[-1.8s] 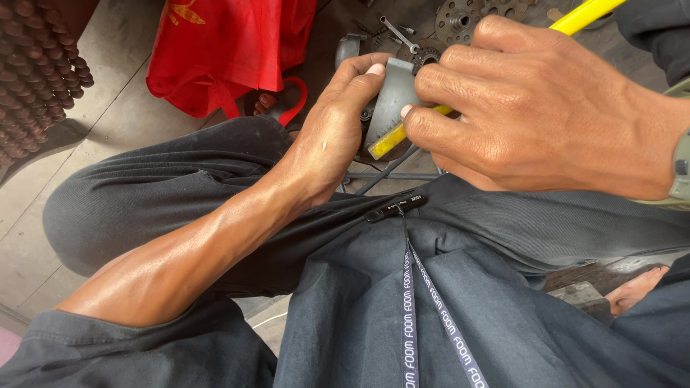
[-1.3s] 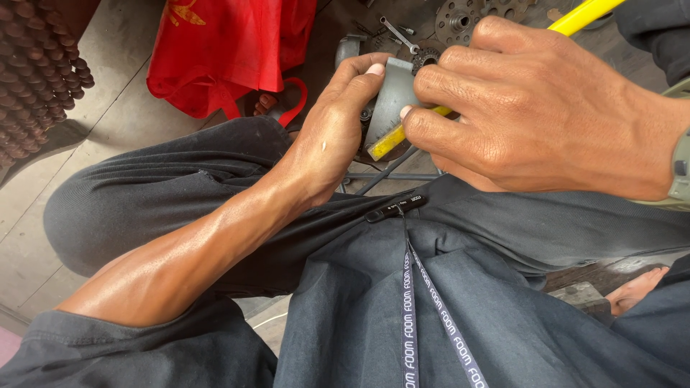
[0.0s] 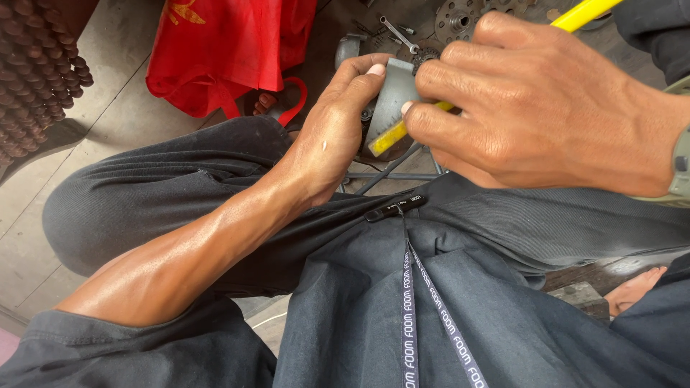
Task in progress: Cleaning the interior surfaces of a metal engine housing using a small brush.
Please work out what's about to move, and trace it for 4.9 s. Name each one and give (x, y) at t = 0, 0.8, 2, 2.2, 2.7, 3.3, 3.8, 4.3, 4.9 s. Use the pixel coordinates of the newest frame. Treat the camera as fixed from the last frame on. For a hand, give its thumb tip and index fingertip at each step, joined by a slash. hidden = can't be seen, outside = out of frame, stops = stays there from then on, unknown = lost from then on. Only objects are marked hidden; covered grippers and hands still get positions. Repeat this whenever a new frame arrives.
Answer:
small yellow-handled brush: (501, 67) (506, 56) (501, 64) (504, 59) (501, 65) (500, 65) (500, 63) (501, 61) (508, 51)
right hand: (417, 119)/(445, 115) (428, 105)/(460, 111) (421, 116)/(454, 116) (422, 108)/(460, 113) (421, 115)/(454, 116) (420, 115)/(455, 115) (419, 114)/(458, 116) (423, 110)/(460, 115) (431, 103)/(458, 106)

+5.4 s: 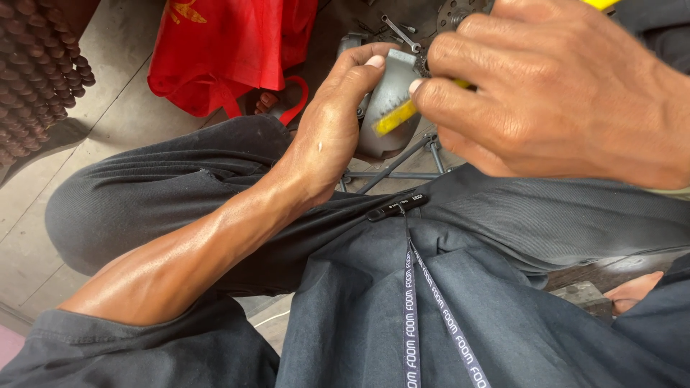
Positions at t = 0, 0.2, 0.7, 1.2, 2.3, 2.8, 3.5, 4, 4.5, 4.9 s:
small yellow-handled brush: (517, 45) (523, 38) (508, 53) (540, 30) (531, 43) (535, 35) (518, 63) (536, 47) (537, 39) (539, 37)
left hand: (374, 59)/(402, 55) (369, 60)/(399, 52) (368, 52)/(396, 52) (369, 32)/(403, 28) (363, 78)/(386, 53) (366, 89)/(389, 60) stops
right hand: (435, 97)/(464, 102) (439, 76)/(472, 90) (426, 107)/(452, 107) (429, 80)/(454, 76) (452, 92)/(444, 80) (450, 84)/(450, 87) (441, 113)/(457, 116) (443, 97)/(476, 101) (446, 90)/(480, 95) (447, 86)/(486, 93)

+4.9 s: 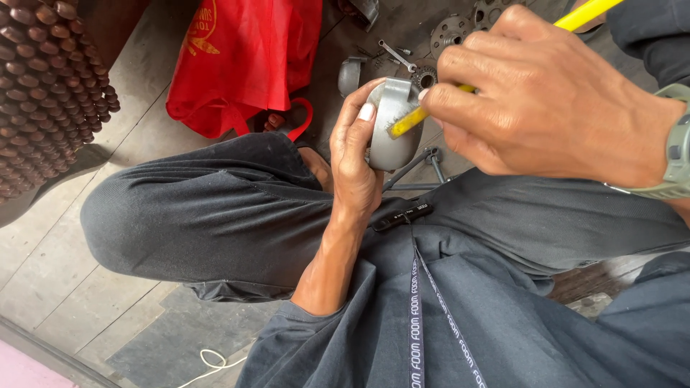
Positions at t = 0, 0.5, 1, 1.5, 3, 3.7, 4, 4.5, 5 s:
small yellow-handled brush: (510, 60) (506, 66) (496, 81) (487, 91) (504, 71) (497, 77) (483, 95) (486, 91) (497, 78)
right hand: (437, 104)/(469, 108) (438, 113)/(456, 113) (438, 126)/(452, 126) (432, 133)/(442, 136) (437, 117)/(456, 114) (436, 123)/(452, 122) (431, 138)/(441, 141) (434, 136)/(445, 137) (436, 121)/(451, 125)

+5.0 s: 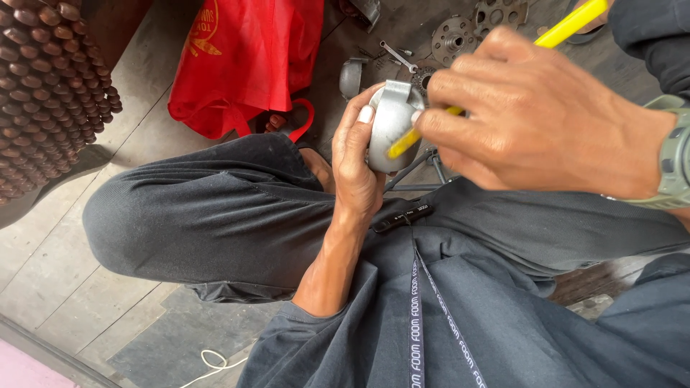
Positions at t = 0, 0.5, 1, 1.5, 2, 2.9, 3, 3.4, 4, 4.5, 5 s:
small yellow-handled brush: (498, 79) (506, 67) (497, 79) (488, 90) (481, 100) (482, 100) (488, 90) (481, 98) (499, 80) (491, 88) (492, 89)
right hand: (437, 122)/(452, 126) (435, 118)/(457, 115) (436, 124)/(450, 126) (432, 136)/(445, 136) (435, 143)/(441, 146) (430, 147)/(444, 144) (433, 135)/(448, 136) (429, 146)/(443, 144) (437, 128)/(455, 129) (432, 131)/(457, 135) (434, 133)/(450, 136)

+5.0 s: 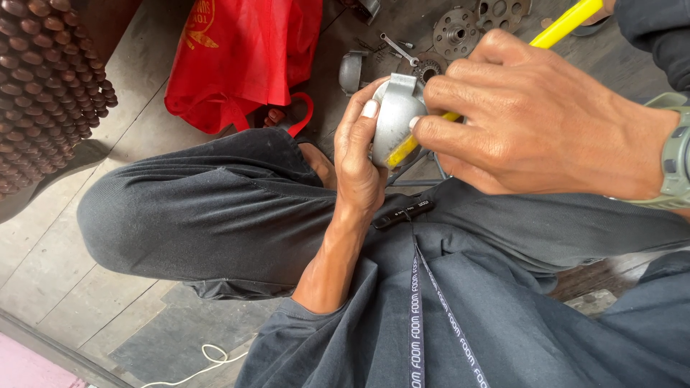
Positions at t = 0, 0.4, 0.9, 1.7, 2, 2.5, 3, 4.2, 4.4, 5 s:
small yellow-handled brush: (496, 82) (496, 80) (495, 82) (500, 75) (484, 93) (491, 86) (498, 76) (476, 102) (499, 74) (488, 91)
right hand: (436, 127)/(453, 131) (434, 131)/(455, 130) (434, 129)/(455, 131) (434, 127)/(457, 125) (429, 145)/(450, 143) (433, 139)/(447, 135) (432, 130)/(454, 125) (424, 150)/(440, 148) (433, 128)/(453, 125) (428, 142)/(447, 138)

